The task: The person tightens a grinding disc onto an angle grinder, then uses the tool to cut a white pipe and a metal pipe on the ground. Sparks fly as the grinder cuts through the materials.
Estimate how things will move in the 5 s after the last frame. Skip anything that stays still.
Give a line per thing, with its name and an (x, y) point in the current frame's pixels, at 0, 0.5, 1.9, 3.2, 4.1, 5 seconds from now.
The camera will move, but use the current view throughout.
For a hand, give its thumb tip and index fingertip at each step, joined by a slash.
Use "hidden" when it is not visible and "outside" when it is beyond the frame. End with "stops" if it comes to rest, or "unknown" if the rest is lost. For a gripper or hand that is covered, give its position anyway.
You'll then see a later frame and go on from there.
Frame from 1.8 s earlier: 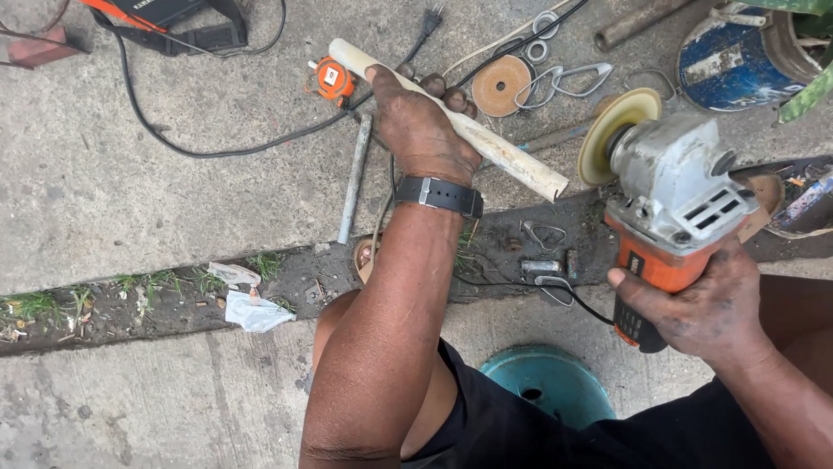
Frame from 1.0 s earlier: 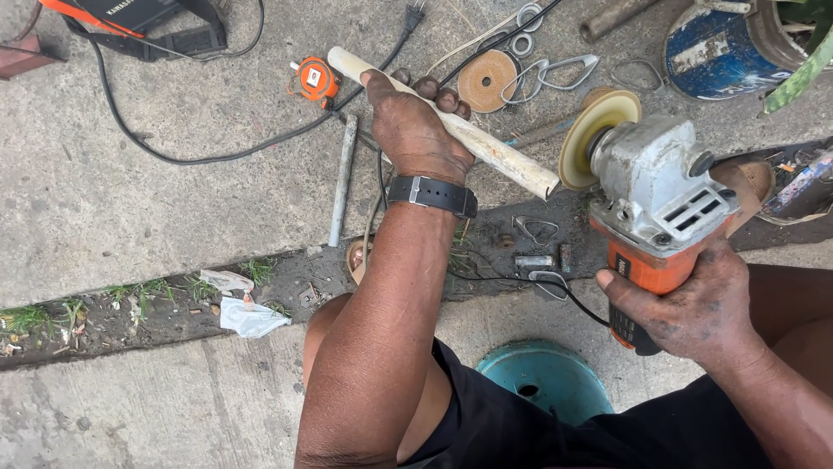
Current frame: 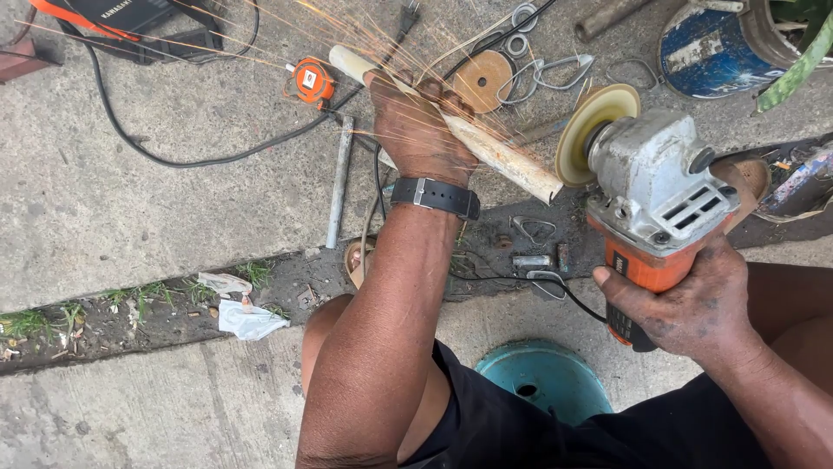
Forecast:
orange and silver angle grinder: (653, 228) (684, 198) (689, 209) (585, 227) (579, 227) (575, 226)
straight white painted pipe: (446, 124) (412, 169) (481, 221) (516, 241) stops
left hand: (371, 76)/(412, 87) (367, 144)/(371, 152) (492, 222)/(483, 228) (521, 247)/(515, 254) stops
right hand: (603, 273)/(614, 220) (632, 238)/(654, 178) (644, 243)/(645, 195) (567, 242)/(588, 226) (559, 244)/(581, 220) (561, 244)/(573, 231)

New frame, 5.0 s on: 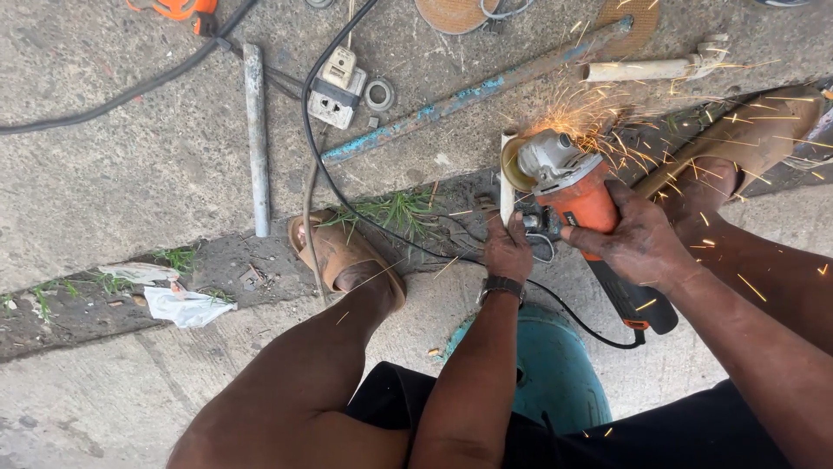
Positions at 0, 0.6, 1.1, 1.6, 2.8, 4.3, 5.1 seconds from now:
orange and silver angle grinder: (583, 206) (588, 207) (595, 204) (588, 206) (593, 205) (599, 199) (596, 197)
right hand: (565, 232)/(579, 209) (570, 232)/(579, 205) (575, 229)/(590, 212) (568, 234)/(576, 203) (572, 230)/(584, 211) (579, 227)/(611, 200) (578, 227)/(607, 184)

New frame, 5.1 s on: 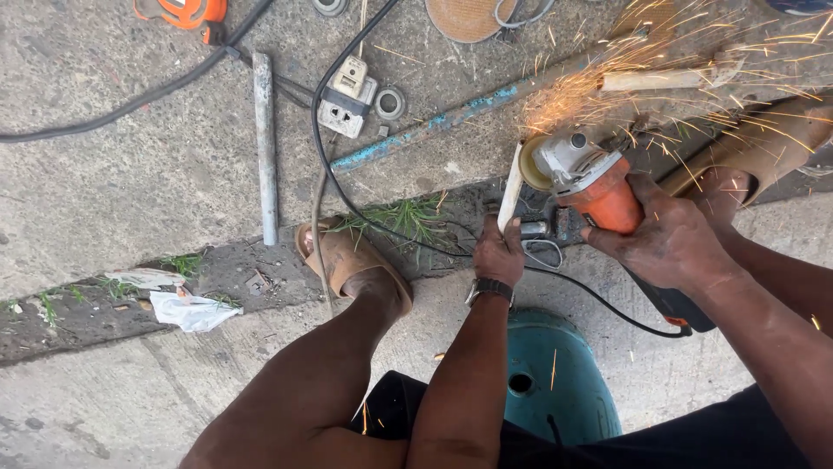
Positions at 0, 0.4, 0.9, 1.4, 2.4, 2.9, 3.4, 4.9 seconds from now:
orange and silver angle grinder: (607, 205) (604, 202) (616, 207) (630, 201) (615, 204) (651, 212) (623, 215) (601, 212)
straight white painted pipe: (505, 215) (504, 213) (503, 214) (500, 213) (497, 212) (491, 213) (488, 214) (484, 217)
left hand: (514, 220)/(498, 217) (512, 221)/(493, 212) (512, 221)/(496, 219) (505, 221)/(489, 213) (504, 221)/(489, 215) (493, 223)/(492, 216) (485, 221)/(487, 223) (483, 222)/(481, 225)
right hand: (589, 235)/(618, 191) (589, 235)/(618, 190) (601, 241)/(630, 179) (608, 233)/(642, 186) (599, 235)/(634, 189) (625, 236)/(661, 205) (601, 242)/(633, 217) (582, 243)/(609, 211)

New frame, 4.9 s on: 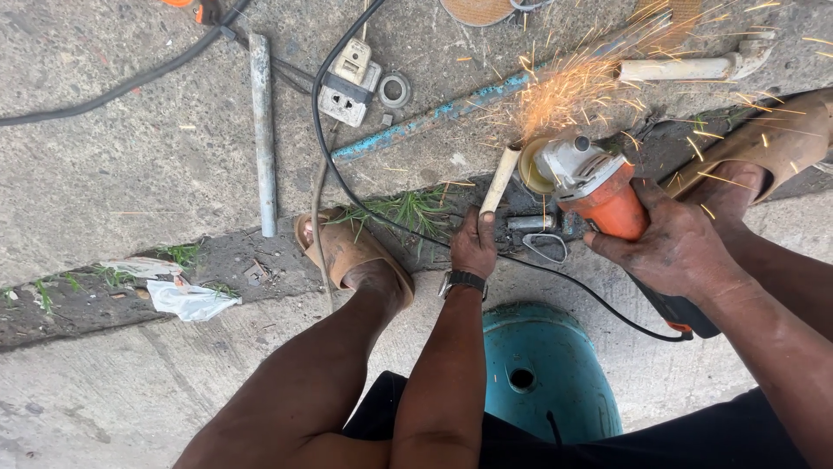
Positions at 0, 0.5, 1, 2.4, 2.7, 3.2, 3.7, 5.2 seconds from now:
orange and silver angle grinder: (612, 208) (608, 218) (611, 219) (610, 219) (613, 218) (607, 219) (607, 219) (597, 221)
straight white painted pipe: (488, 210) (486, 209) (487, 209) (488, 211) (490, 210) (500, 212) (512, 210) (520, 214)
left hand: (487, 215)/(485, 217) (485, 215)/(480, 217) (486, 215)/(479, 214) (487, 215)/(480, 216) (490, 216)/(481, 216) (502, 215)/(494, 218) (515, 215)/(507, 215) (526, 212)/(519, 212)
right hand: (591, 240)/(619, 207) (588, 252)/(615, 201) (591, 251)/(623, 196) (589, 252)/(619, 198) (591, 252)/(620, 197) (586, 251)/(612, 199) (585, 252)/(610, 203) (579, 256)/(604, 214)

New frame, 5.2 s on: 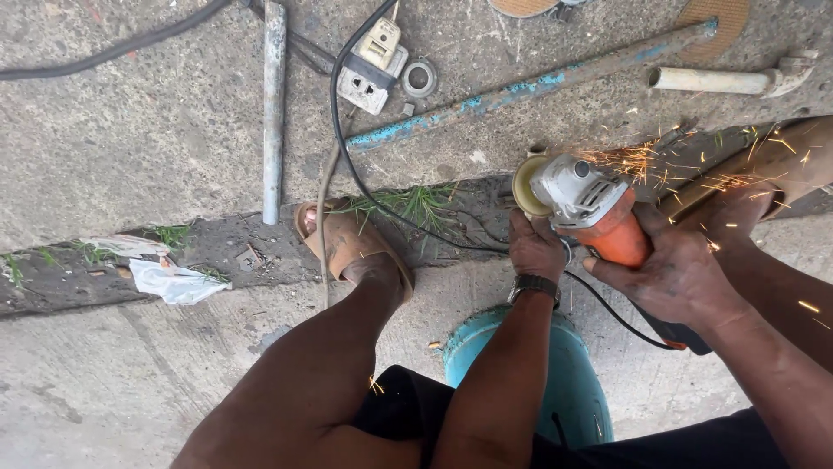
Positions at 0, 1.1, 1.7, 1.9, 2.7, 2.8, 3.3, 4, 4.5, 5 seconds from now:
orange and silver angle grinder: (613, 232) (622, 230) (615, 227) (636, 223) (637, 215) (632, 217) (633, 217) (634, 217) (623, 215) (634, 213)
straight white painted pipe: (528, 216) (529, 212) (530, 212) (527, 212) (507, 212) stops
left hand: (535, 215)/(527, 215) (537, 214)/(526, 213) (535, 215)/(521, 209) (533, 215)/(519, 211) (510, 217)/(501, 219) stops
right hand: (592, 267)/(620, 225) (600, 264)/(627, 223) (592, 263)/(622, 222) (614, 249)/(644, 218) (611, 242)/(650, 211) (609, 244)/(643, 208) (613, 244)/(651, 204) (612, 247)/(651, 193) (604, 246)/(644, 189) (618, 242)/(661, 203)

